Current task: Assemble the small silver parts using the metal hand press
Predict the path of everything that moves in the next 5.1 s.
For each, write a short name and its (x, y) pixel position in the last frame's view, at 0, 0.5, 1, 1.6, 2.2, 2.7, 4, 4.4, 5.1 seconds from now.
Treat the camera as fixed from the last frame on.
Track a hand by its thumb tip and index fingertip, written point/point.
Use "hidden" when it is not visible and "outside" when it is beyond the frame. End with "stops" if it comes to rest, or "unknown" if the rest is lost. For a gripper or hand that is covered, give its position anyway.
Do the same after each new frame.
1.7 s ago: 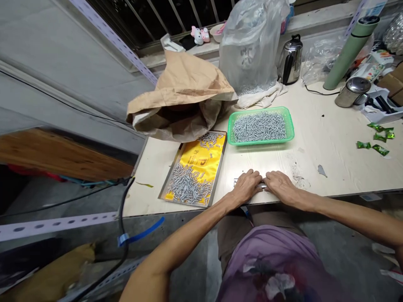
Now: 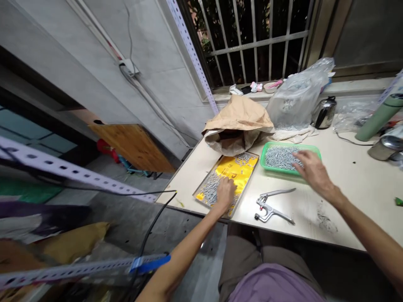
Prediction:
metal hand press pliers: (272, 207) (270, 209) (272, 204) (268, 206) (270, 208) (268, 207) (271, 211) (271, 211) (281, 208)
left hand: (234, 185)/(234, 186) (239, 188)/(239, 191) (266, 187)/(262, 192) (225, 182)/(225, 185) (239, 192)/(240, 194) (261, 208)/(257, 215) (266, 220)/(258, 224) (267, 219)/(258, 224) (281, 218)/(282, 199)
right hand: (290, 163)/(287, 156) (284, 217)/(282, 215) (272, 205)/(265, 197) (287, 212)/(281, 211) (285, 213)/(279, 209) (282, 214)/(276, 211) (282, 222)/(277, 192) (284, 218)/(282, 199) (290, 221)/(288, 204)

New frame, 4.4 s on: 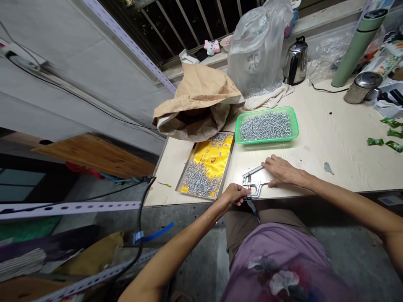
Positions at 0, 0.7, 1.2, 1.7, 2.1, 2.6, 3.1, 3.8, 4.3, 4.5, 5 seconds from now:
metal hand press pliers: (256, 182) (265, 177) (264, 180) (254, 182) (254, 181) (255, 181) (254, 182) (255, 183) (255, 183) (254, 183) (261, 181)
left hand: (253, 190)/(245, 197) (267, 186)/(265, 169) (267, 181)/(264, 179) (280, 200)/(278, 185) (282, 202)/(279, 189) (214, 171)/(218, 172) (222, 174)/(224, 175) (247, 191)/(243, 194) (248, 191)/(243, 194) (248, 191)/(243, 194) (259, 188)/(259, 178)
right hand: (270, 185)/(265, 169) (274, 186)/(270, 171) (271, 179)/(273, 180) (272, 166)/(270, 165) (244, 189)/(247, 190) (248, 127)/(247, 126) (261, 180)/(259, 179) (266, 186)/(264, 189) (267, 191)/(258, 165) (266, 189)/(257, 167) (265, 185)/(257, 172)

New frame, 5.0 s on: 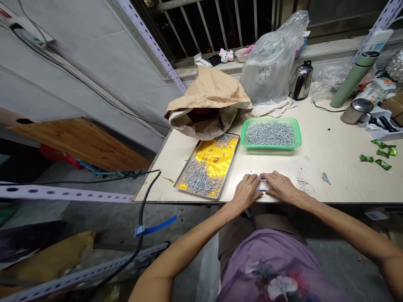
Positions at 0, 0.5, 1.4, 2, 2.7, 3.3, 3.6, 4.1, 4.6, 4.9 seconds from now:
metal hand press pliers: (261, 185) (269, 185) (261, 184) (255, 188) stops
left hand: (260, 192)/(261, 182) (266, 195)/(269, 180) (258, 183)/(261, 171) (245, 194)/(242, 198) (215, 167)/(214, 170) (228, 176)/(228, 179) (236, 187)/(234, 190) (228, 189)/(231, 191) (248, 190)/(243, 196) (248, 193)/(243, 198)
right hand: (266, 190)/(259, 177) (275, 195)/(272, 179) (273, 194)/(270, 179) (267, 191)/(262, 190) stops

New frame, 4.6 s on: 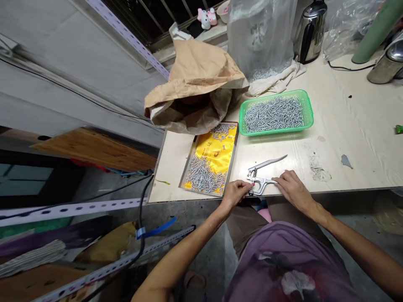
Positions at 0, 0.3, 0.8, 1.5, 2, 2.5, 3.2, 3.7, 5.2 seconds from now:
metal hand press pliers: (261, 179) (262, 178) (262, 179) (260, 177) (260, 178) (263, 178) (272, 179) (272, 175) (259, 175)
left hand: (255, 183)/(250, 189) (255, 185)/(251, 191) (257, 188)/(251, 192) (257, 188)/(249, 193) (257, 188)/(251, 192) (257, 185)/(257, 182) (273, 183)/(272, 176) (275, 179)/(276, 168) (217, 171)/(221, 175)
right hand: (277, 182)/(271, 180) (276, 183)/(270, 181) (275, 166)/(273, 161) (270, 153)/(269, 157) (272, 182)/(267, 160) (274, 180)/(275, 172) (278, 182)/(279, 180) (278, 177)/(279, 167) (269, 143)/(264, 140)

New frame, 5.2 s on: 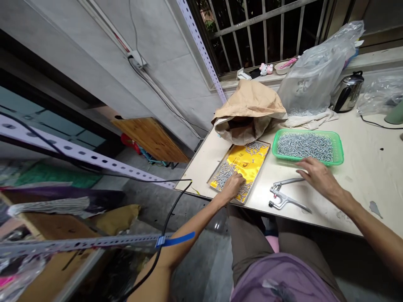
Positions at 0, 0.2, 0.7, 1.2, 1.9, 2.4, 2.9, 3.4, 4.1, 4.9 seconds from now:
metal hand press pliers: (282, 195) (282, 195) (284, 195) (283, 196) (283, 197) (283, 199) (283, 199) (281, 199) (282, 200) (293, 201)
left hand: (242, 180)/(243, 185) (242, 181)/(242, 185) (250, 185)/(253, 184) (273, 196)/(271, 200) (274, 200)/(269, 202) (279, 207)/(267, 207) (280, 209)/(267, 209) (279, 209)/(270, 210) (271, 200)/(268, 203) (294, 208)/(295, 198)
right hand: (298, 168)/(293, 165) (295, 185)/(289, 183) (297, 201)/(292, 199) (294, 206)/(290, 201) (295, 206)/(290, 201) (297, 207)/(290, 204) (296, 208)/(290, 206) (293, 210)/(291, 181) (294, 207)/(297, 197) (301, 212)/(301, 201)

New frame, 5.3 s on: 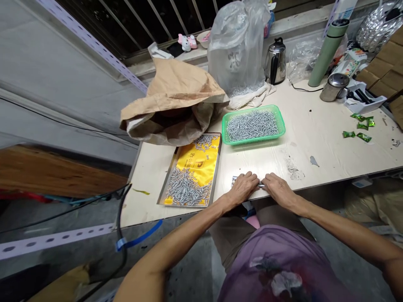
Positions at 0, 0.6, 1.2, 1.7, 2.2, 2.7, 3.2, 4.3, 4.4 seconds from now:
metal hand press pliers: (255, 185) (247, 183) (246, 184) (249, 176) (252, 175) stops
left hand: (260, 187)/(256, 186) (276, 202)/(273, 185) (244, 192)/(242, 193) (234, 189)/(232, 190) (196, 159)/(196, 162) (191, 172)/(193, 172) (224, 178)/(225, 178) (247, 187)/(244, 191) (248, 187)/(244, 191)
right hand: (264, 186)/(264, 188) (263, 166)/(260, 162) (255, 187)/(254, 185) (258, 177)/(257, 176) (261, 177)/(260, 176) (262, 177)/(259, 176) (262, 177)/(259, 176) (262, 182)/(258, 159) (263, 182)/(257, 158)

